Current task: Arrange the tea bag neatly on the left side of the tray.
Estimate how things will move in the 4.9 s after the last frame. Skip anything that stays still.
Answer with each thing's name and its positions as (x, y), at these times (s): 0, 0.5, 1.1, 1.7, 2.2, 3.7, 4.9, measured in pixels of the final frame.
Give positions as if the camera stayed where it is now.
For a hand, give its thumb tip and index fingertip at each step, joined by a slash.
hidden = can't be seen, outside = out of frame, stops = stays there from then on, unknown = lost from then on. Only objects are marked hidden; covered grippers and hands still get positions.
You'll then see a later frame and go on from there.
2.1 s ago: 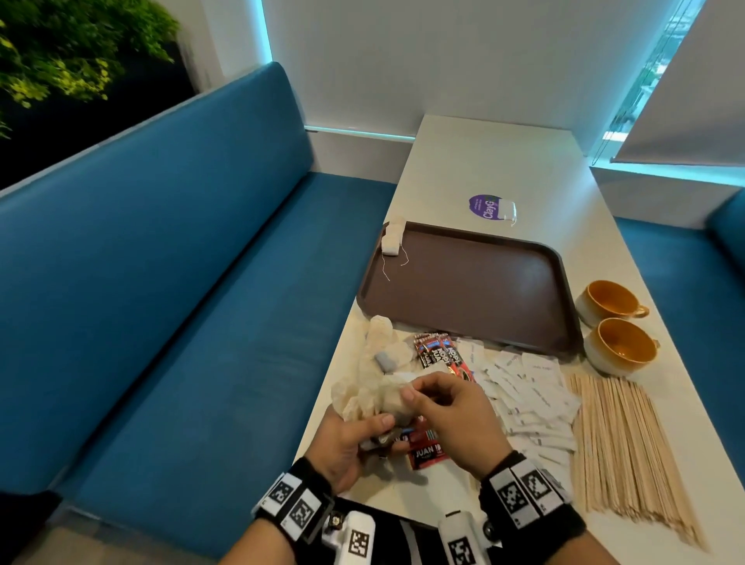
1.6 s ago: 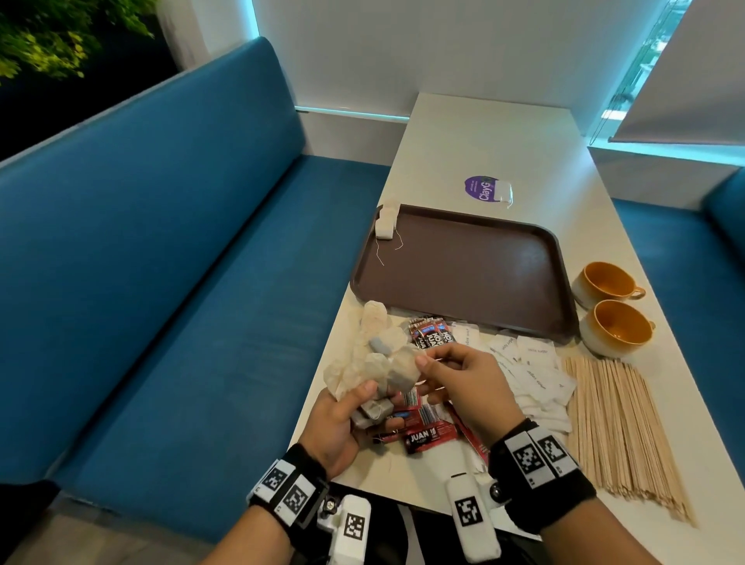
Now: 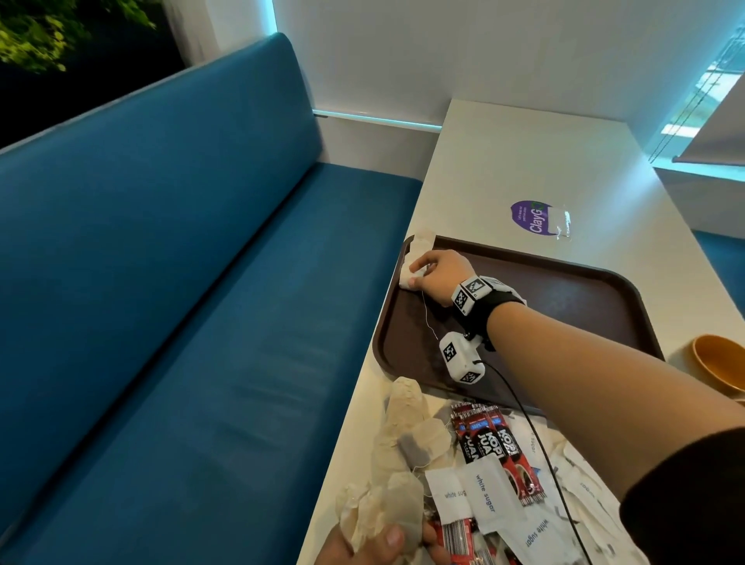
bunch of white tea bags: hidden hidden (385, 527) (386, 546) (388, 540) (383, 532) (386, 543)
white tea bag: hidden hidden (410, 517) (432, 550) (451, 533) (412, 290) (430, 333)

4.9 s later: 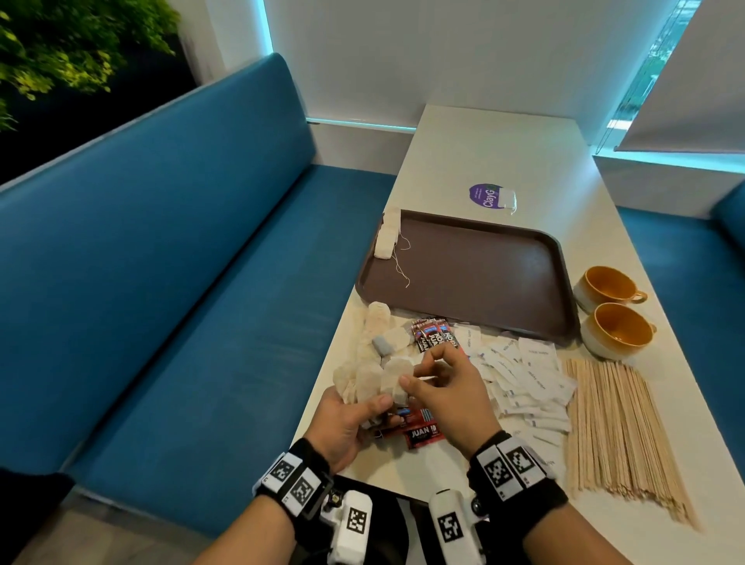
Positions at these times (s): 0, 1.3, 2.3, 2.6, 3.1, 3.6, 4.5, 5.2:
white tea bag: (397, 376) (383, 260) (383, 254) (383, 254) (383, 254) (383, 254) hidden hidden
white tea bag: hidden hidden (381, 374) (387, 375) (395, 374) (391, 372) (383, 261) (379, 263)
left hand: (393, 399)/(391, 374) (384, 384)/(393, 375) (384, 387)/(389, 371) (385, 389)/(388, 381) (389, 383)/(388, 376) (392, 390)/(390, 374) (389, 399)/(389, 372) (389, 392)/(389, 373)
right hand: (404, 382)/(425, 373) (383, 266)/(385, 256) (403, 258)/(401, 250) (399, 338)/(417, 322) (399, 400)/(395, 379) (401, 395)/(395, 373) (383, 268)/(385, 256) (388, 251)/(389, 244)

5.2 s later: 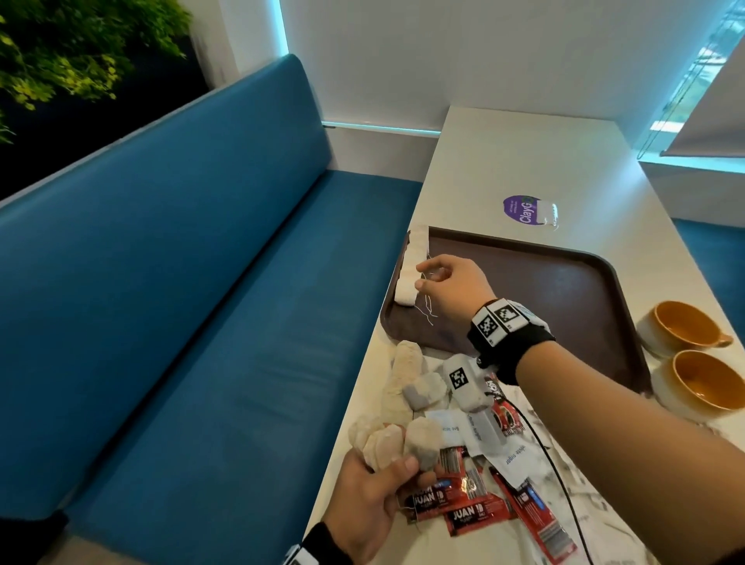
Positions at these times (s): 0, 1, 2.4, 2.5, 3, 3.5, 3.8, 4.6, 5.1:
bunch of white tea bags: (391, 444) (387, 459) (399, 445) (399, 444) (398, 443) (394, 446) (385, 452) (386, 459) (389, 449)
white tea bag: (424, 439) (441, 452) (405, 304) (404, 304) (401, 302) (406, 309) stops
white tea bag: hidden hidden (419, 443) (419, 443) (418, 442) (418, 441) (435, 463) (440, 450) (442, 392)
left hand: (428, 471)/(427, 441) (435, 486)/(422, 462) (422, 460)/(420, 434) (419, 461)/(421, 435) (418, 461)/(419, 436) (416, 461)/(417, 433) (425, 466)/(418, 441) (435, 478)/(425, 452) (412, 473)/(413, 432)
right hand: (419, 281)/(419, 272) (455, 446)/(472, 444) (402, 309)/(405, 301) (400, 306)/(403, 299) (410, 298)/(410, 300) (432, 348)/(435, 348) (440, 455)/(465, 447) (455, 445)/(473, 443) (452, 413)/(450, 403)

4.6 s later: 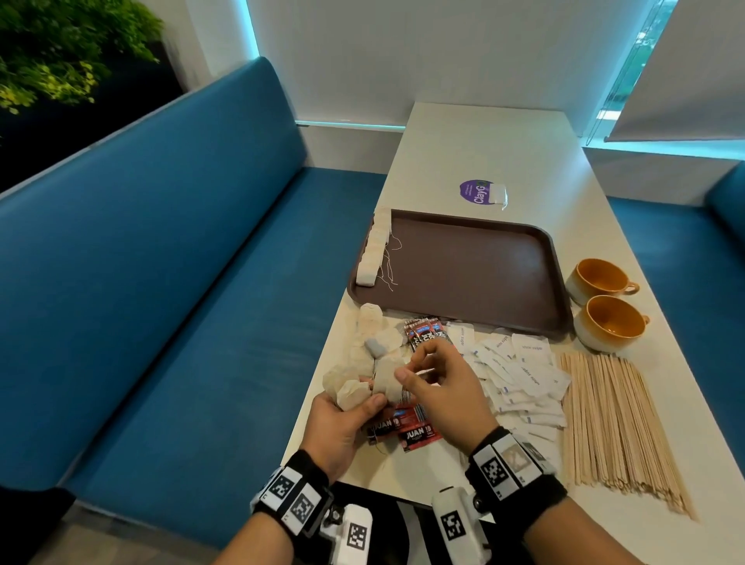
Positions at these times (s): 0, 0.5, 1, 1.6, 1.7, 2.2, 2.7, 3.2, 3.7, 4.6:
white tea bag: (389, 376) (392, 334) (367, 278) (364, 284) stops
white tea bag: hidden hidden hidden hidden hidden hidden (391, 387) (399, 355) (386, 270) (385, 282)
white tea bag: hidden hidden hidden hidden hidden hidden hidden hidden (398, 315) (368, 337)
left hand: (387, 400)/(380, 383) (369, 399)/(372, 371) (371, 387)/(368, 362) (365, 395)/(376, 375) (362, 395)/(373, 375) (374, 391)/(377, 379) (386, 395)/(383, 388) (373, 389)/(373, 374) (368, 393)/(373, 373) (366, 381)/(366, 365)
right hand: (401, 372)/(414, 367) (400, 350)/(398, 341) (378, 283)/(375, 278) (366, 285)/(366, 283) (370, 280)/(371, 278) (393, 340)/(393, 339) (404, 398)/(399, 388) (404, 376)/(402, 360) (392, 278)/(391, 269) (401, 294)/(391, 268)

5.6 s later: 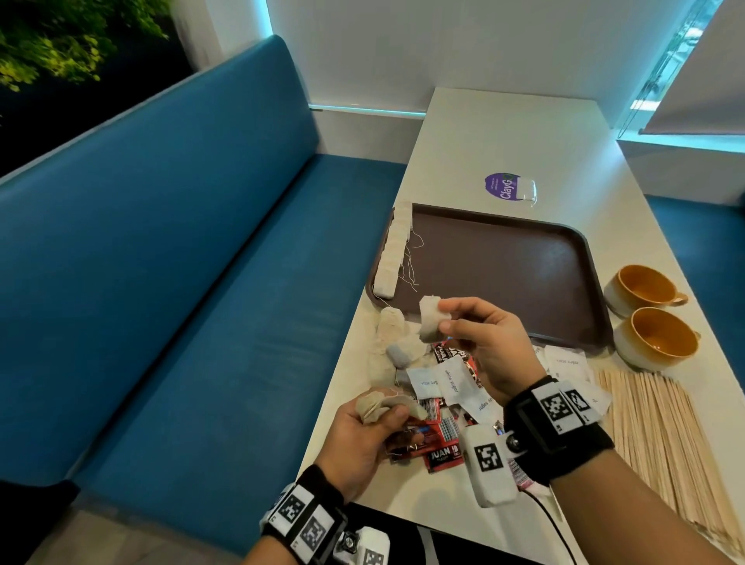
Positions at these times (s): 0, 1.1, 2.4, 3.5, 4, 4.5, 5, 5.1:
white tea bag: (432, 317) (386, 289) stops
left hand: (408, 406)/(408, 405) (404, 399)/(412, 416) (393, 396)/(413, 398) unknown
right hand: (443, 329)/(441, 311) (386, 291)/(392, 286) (424, 392)/(423, 393) unknown

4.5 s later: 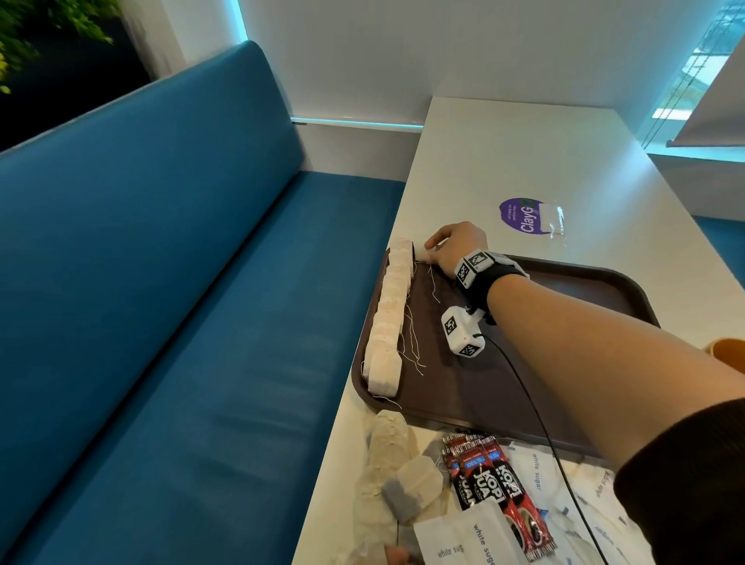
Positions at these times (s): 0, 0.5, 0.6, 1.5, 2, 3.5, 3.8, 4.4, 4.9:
white tea bag: hidden hidden hidden outside outside hidden hidden (428, 270) (428, 270)

